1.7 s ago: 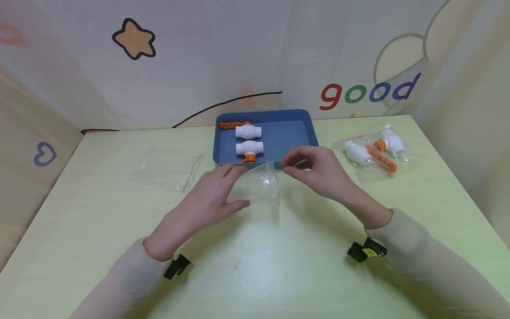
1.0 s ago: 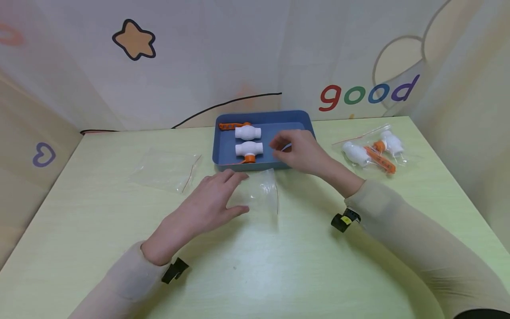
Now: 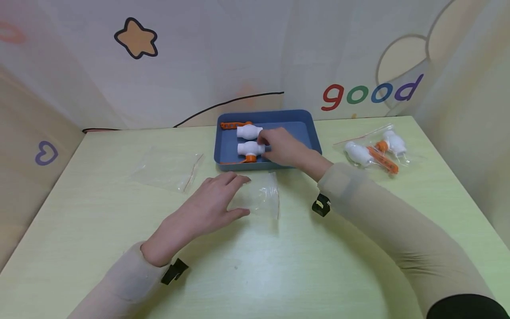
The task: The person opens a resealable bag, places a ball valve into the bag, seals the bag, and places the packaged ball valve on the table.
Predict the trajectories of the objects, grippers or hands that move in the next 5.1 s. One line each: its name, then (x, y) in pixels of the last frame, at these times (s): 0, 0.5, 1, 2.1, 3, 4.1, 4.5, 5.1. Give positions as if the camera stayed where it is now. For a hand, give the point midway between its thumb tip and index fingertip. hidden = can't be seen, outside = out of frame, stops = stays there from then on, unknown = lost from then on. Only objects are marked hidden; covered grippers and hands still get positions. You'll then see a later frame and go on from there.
white ball valve with orange handle: (251, 151) (252, 152) (255, 149) (280, 136) (297, 140) (285, 158) (281, 160) (279, 162)
clear resealable bag: (256, 195) (255, 196) (254, 196) (250, 184) (240, 181) (244, 174) stops
left hand: (252, 194) (251, 195) (250, 195) (247, 185) (238, 178) (242, 176) stops
right hand: (263, 151) (263, 153) (264, 148) (291, 132) (309, 135) (298, 151) (294, 154) (293, 156)

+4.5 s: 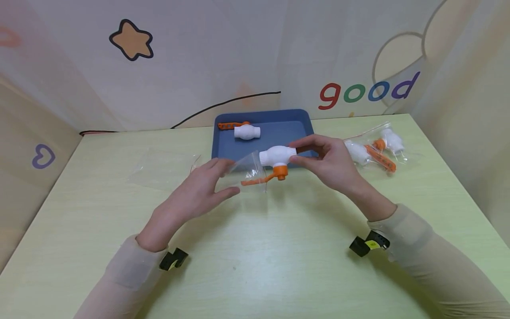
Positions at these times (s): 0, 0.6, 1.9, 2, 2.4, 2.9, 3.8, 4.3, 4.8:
white ball valve with orange handle: (278, 160) (276, 162) (265, 165) (264, 165) (263, 166) (263, 168) (258, 174) stops
left hand: (241, 177) (241, 176) (248, 174) (248, 174) (251, 174) (253, 174) (260, 177) stops
right hand: (291, 154) (290, 155) (279, 159) (279, 159) (278, 160) (277, 162) (272, 166) stops

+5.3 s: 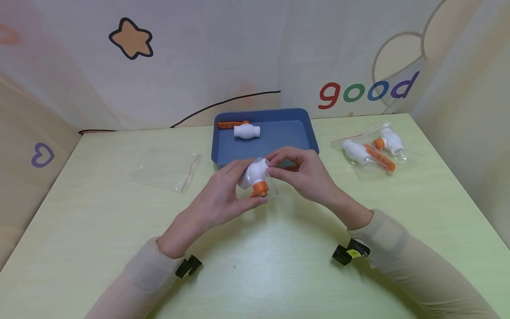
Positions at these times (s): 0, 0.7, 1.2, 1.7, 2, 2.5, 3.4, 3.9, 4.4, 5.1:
white ball valve with orange handle: (257, 176) (254, 172) (254, 171) (254, 173) (255, 174) (256, 172) (263, 182) stops
clear resealable bag: (253, 180) (251, 178) (251, 179) (251, 182) (250, 184) (252, 184) (263, 182) (266, 184) stops
left hand: (264, 180) (261, 176) (260, 175) (261, 175) (255, 168) (254, 167) (253, 166) (253, 170) stops
right hand: (271, 170) (275, 172) (273, 183) (272, 180) (273, 179) (276, 175) (282, 162) (285, 163) (287, 165) (288, 169)

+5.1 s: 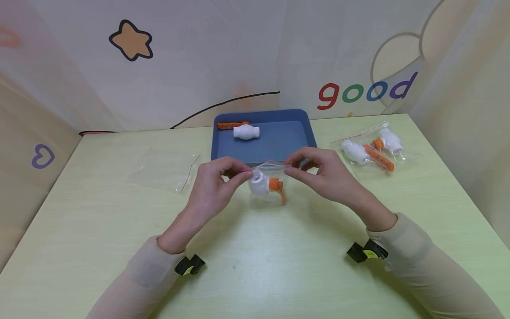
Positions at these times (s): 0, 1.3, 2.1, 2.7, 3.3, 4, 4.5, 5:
left hand: (254, 173) (259, 176) (260, 178) stops
right hand: (287, 169) (285, 170) (277, 173) (277, 177) (275, 177) (271, 179) (271, 180) (278, 178)

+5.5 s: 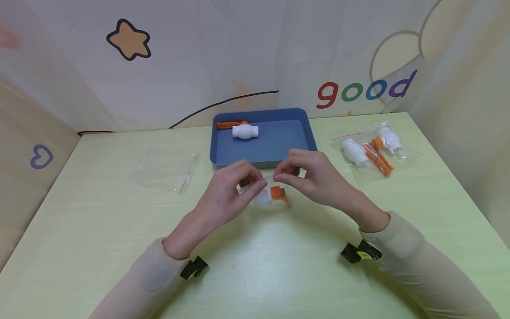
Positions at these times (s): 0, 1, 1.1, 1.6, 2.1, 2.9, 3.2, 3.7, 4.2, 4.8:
white ball valve with orange handle: (266, 194) (270, 189) (271, 188) (275, 188) (277, 190) (307, 191) (326, 186) (349, 187) (355, 185) (355, 182)
clear resealable bag: (268, 193) (273, 185) (274, 184) (275, 185) (277, 187) (304, 188) (323, 184) (347, 185) (354, 184) (354, 181)
left hand: (266, 183) (258, 174) (259, 175) (263, 176) (267, 178) (260, 183) (254, 186) (249, 190) (247, 189) (231, 179)
right hand: (277, 178) (276, 181) (274, 183) (272, 188) (276, 187) (306, 188) (323, 184) (344, 187) (349, 186) (348, 181)

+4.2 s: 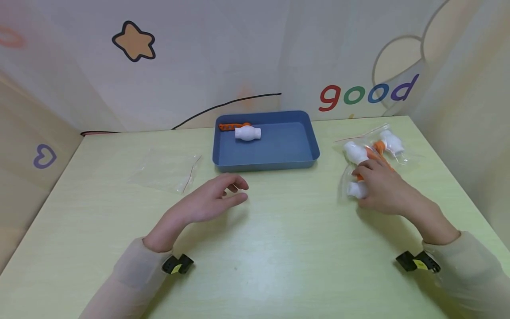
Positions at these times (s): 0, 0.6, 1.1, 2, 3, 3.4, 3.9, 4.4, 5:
clear resealable bag: (359, 186) (358, 183) (370, 184) stops
clear resealable bag: (166, 171) (166, 171) (166, 171) (175, 178) (182, 179) (186, 185) (216, 189) (236, 196) (248, 198)
left hand: (250, 190) (234, 180) (208, 166) (200, 184) (203, 180) (207, 187) (233, 190) (252, 198) (263, 200)
right hand: (351, 188) (350, 183) (342, 179) (315, 180) (305, 184) (297, 184) (284, 192) (273, 195) (271, 202)

